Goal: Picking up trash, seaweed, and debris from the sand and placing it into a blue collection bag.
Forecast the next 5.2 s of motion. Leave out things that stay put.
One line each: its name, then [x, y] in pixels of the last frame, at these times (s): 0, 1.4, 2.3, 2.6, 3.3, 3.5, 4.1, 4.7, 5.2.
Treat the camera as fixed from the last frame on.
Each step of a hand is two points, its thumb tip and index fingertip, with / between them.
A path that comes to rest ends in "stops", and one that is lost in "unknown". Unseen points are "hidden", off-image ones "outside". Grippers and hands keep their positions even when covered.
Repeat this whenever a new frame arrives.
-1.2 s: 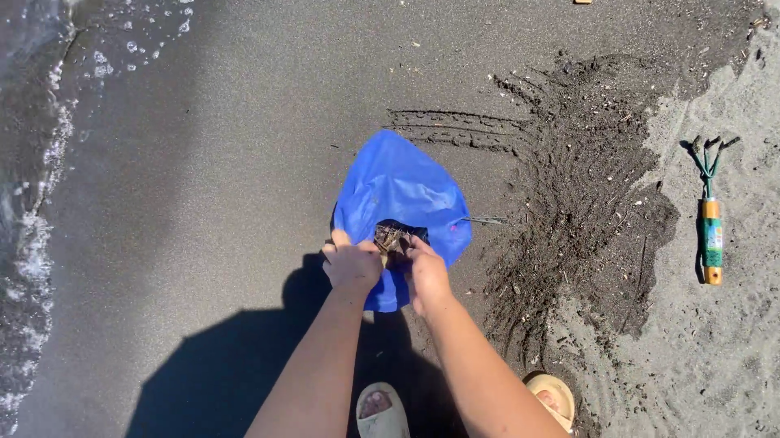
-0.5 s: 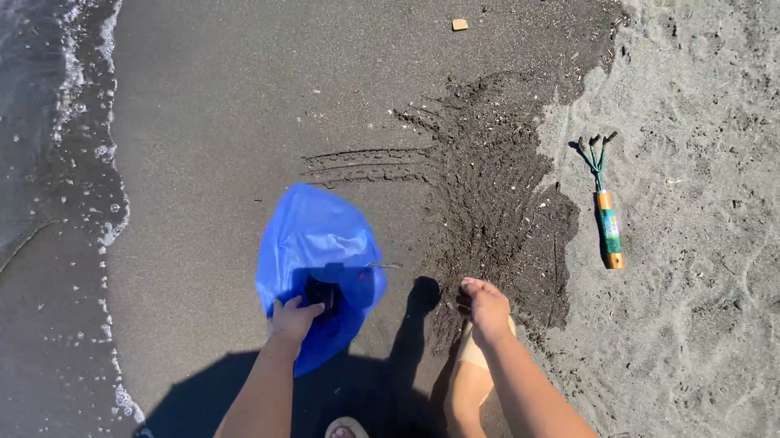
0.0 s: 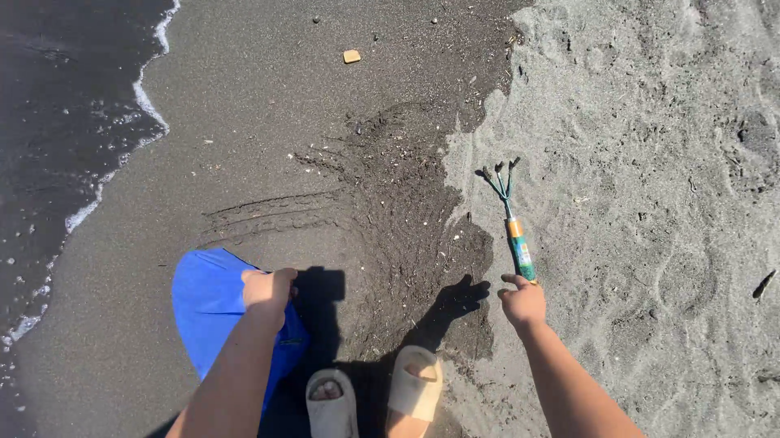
blue collection bag: [225, 316] [241, 308] [322, 249] [370, 157] [371, 11] outside outside outside outside
hand rake with orange and green handle: [516, 231] [449, 270] [434, 193] [507, 83] outside outside outside outside outside
left hand: [294, 272]/[264, 274] [318, 253]/[292, 235] [319, 203]/[297, 240] [399, 73]/[375, 117] outside outside outside outside outside
right hand: [499, 295]/[505, 283] [432, 291]/[438, 288] [417, 200]/[420, 222] [487, 96]/[488, 119] outside outside outside outside outside

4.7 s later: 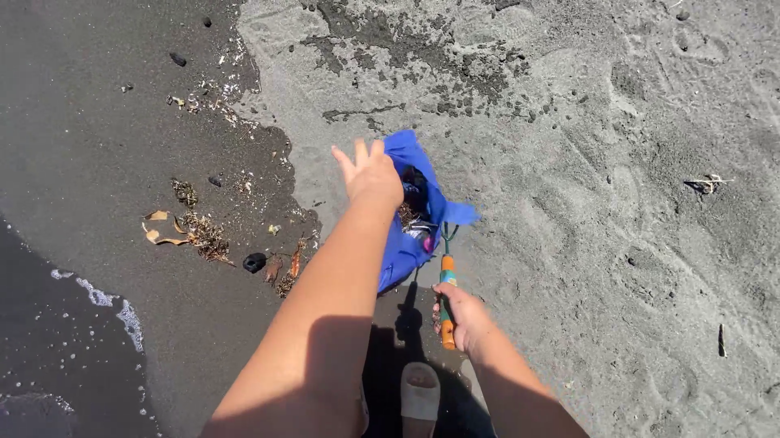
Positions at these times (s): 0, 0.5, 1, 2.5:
hand rake with orange and green handle: [447, 282] [447, 313] [415, 329] [325, 275]
left hand: [385, 181]/[380, 158] [352, 251]/[351, 227] [296, 348]/[292, 338] [228, 350]/[230, 347]
right hand: [436, 289]/[439, 295] [434, 318]/[438, 324] [410, 348]/[416, 349] [324, 275]/[329, 276]

